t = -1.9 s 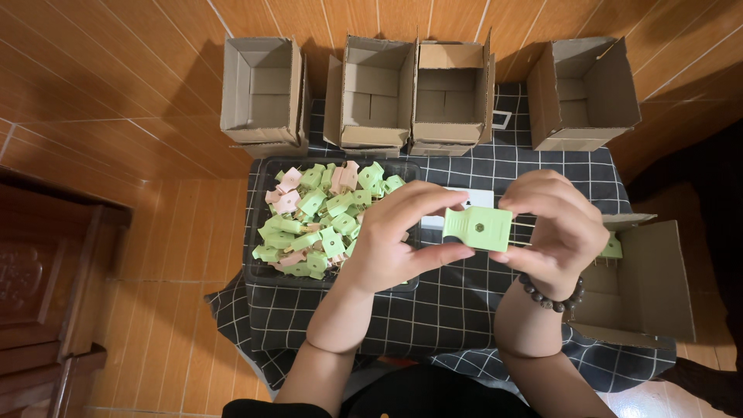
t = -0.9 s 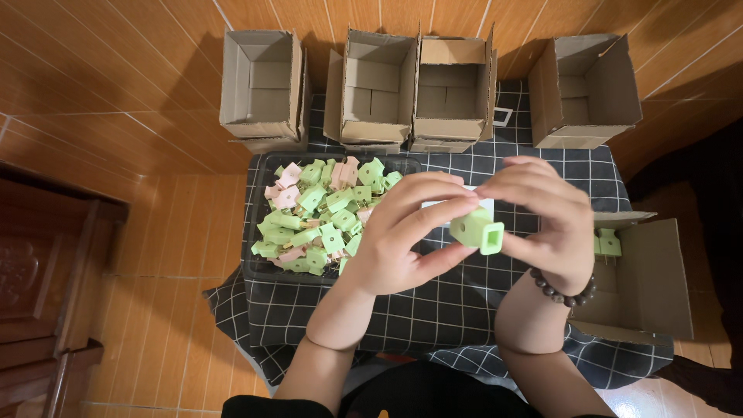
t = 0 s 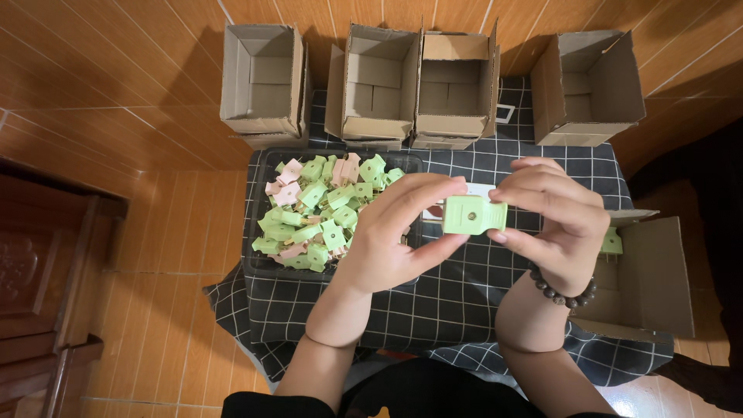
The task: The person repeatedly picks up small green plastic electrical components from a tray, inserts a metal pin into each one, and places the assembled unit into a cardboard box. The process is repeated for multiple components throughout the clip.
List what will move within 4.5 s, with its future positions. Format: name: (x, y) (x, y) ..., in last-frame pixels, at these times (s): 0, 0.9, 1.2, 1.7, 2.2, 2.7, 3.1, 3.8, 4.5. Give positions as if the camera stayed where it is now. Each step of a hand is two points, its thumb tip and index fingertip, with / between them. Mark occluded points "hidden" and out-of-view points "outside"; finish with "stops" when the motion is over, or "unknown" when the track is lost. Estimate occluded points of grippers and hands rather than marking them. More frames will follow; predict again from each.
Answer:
green two-pin plug: (474, 215) (479, 211) (482, 214) (478, 213) (484, 208) (481, 215) (487, 224) (487, 215) (479, 214)
left hand: (466, 231)/(463, 182) (459, 217)/(461, 189) (463, 227)/(461, 192) (474, 234)/(469, 198) (468, 232)/(462, 189) (453, 216)/(462, 205) (470, 234)/(477, 227) (475, 233)/(470, 194) (469, 235)/(461, 185)
right hand: (488, 232)/(494, 205) (496, 223)/(506, 193) (498, 225)/(505, 196) (490, 214)/(481, 183) (508, 222)/(509, 193) (500, 223)/(510, 213) (488, 217)/(489, 199) (512, 231)/(514, 196) (494, 241)/(508, 198)

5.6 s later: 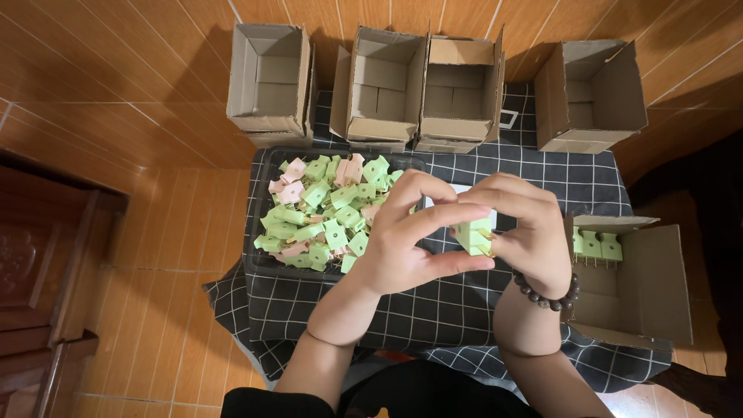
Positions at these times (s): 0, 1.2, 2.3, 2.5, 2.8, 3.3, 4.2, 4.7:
green two-pin plug: (475, 231) (450, 190) (469, 176) (474, 181) (479, 192) (481, 203) (486, 229) (578, 294)
left hand: (490, 257)/(482, 208) (449, 206)/(443, 187) (460, 188)/(469, 175) (468, 185)/(483, 188) (474, 200)/(487, 185) (483, 195)/(482, 195) (495, 245)/(495, 213) (493, 330)/(512, 278)
right hand: (455, 238)/(458, 205) (452, 217)/(478, 175) (455, 221)/(479, 178) (455, 221)/(478, 180) (452, 221)/(479, 181) (453, 221)/(485, 177) (478, 233)/(505, 195) (574, 312)/(579, 288)

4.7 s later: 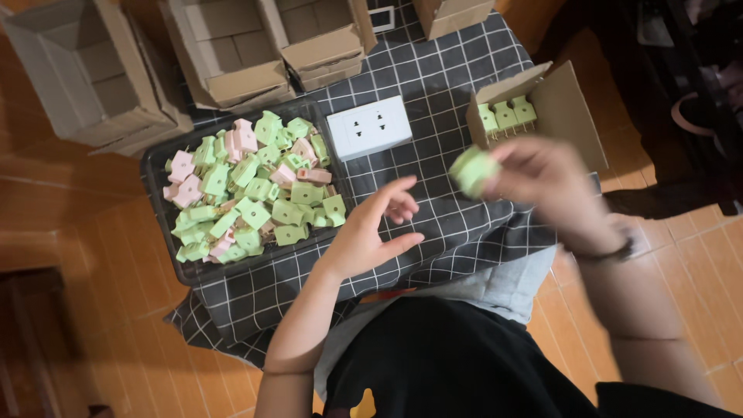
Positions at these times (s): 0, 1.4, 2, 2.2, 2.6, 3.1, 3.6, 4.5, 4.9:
green two-pin plug: (474, 171) (504, 107) (498, 113) (485, 118) stops
green two-pin plug: hidden hidden hidden hidden hidden (249, 130) (327, 143) (310, 144) (308, 145)
left hand: (420, 238)/(416, 183) (439, 262)/(446, 249) (405, 264)/(414, 247) (280, 191)/(286, 179) (253, 162)/(244, 154) (236, 131)/(218, 98) (310, 152)/(289, 112) (298, 157)/(267, 124) (298, 162)/(269, 120)
right hand: (479, 189)/(477, 164) (483, 117)/(525, 117) (486, 116)/(514, 112) (442, 158)/(452, 162) (370, 196)/(370, 192) (299, 136)/(294, 76) (340, 169)/(339, 115) (336, 168)/(330, 116) (328, 168)/(324, 114)

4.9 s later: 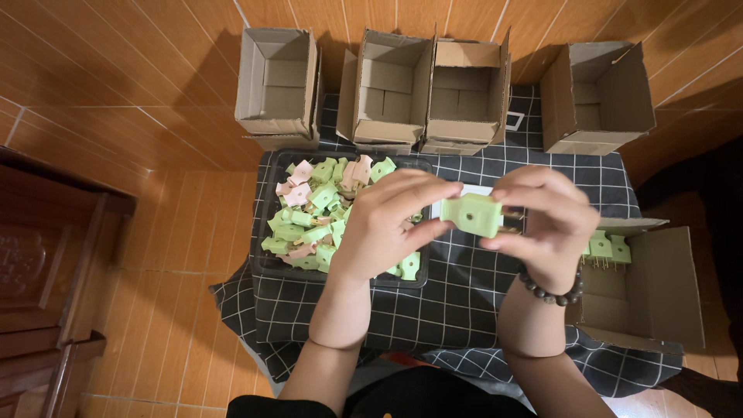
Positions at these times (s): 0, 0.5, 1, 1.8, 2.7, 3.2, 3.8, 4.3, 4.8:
left hand: (455, 224)/(459, 186) (455, 239)/(457, 197) (472, 237)/(468, 199) (471, 225)/(470, 184) (460, 222)/(463, 188) (472, 247)/(463, 201) (465, 236)/(459, 189) (458, 221)/(460, 185) (446, 216)/(455, 212)
right hand: (479, 240)/(494, 195) (482, 240)/(498, 194) (457, 228)/(463, 190) (479, 221)/(493, 184) (467, 236)/(486, 212) (458, 222)/(466, 192) (483, 222)/(494, 190) (484, 220)/(496, 189) (481, 211)/(481, 193)

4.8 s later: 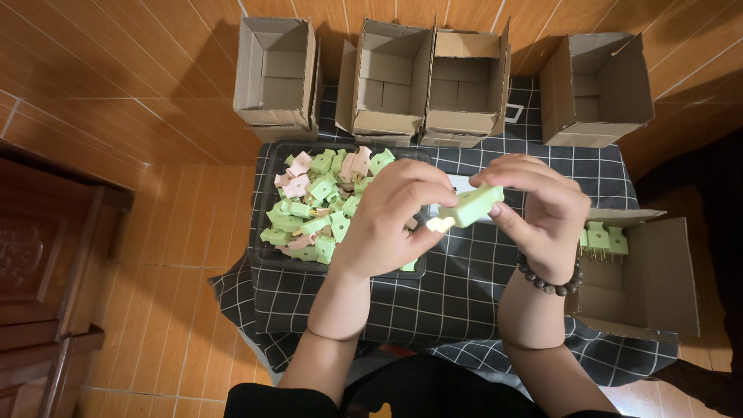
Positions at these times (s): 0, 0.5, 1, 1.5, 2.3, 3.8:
green two-pin plug: (474, 206) (471, 217) (453, 209) (469, 196) hidden hidden
left hand: (448, 207)/(457, 202) (476, 225)/(483, 198) (464, 217)/(467, 183) (468, 217)/(473, 174) (458, 184)/(455, 177) (497, 185)/(495, 184)
right hand: (483, 202)/(483, 184) (476, 211)/(459, 178) (472, 225)/(471, 182) (480, 214)/(487, 175) (454, 208)/(479, 169) (455, 215)/(487, 171)

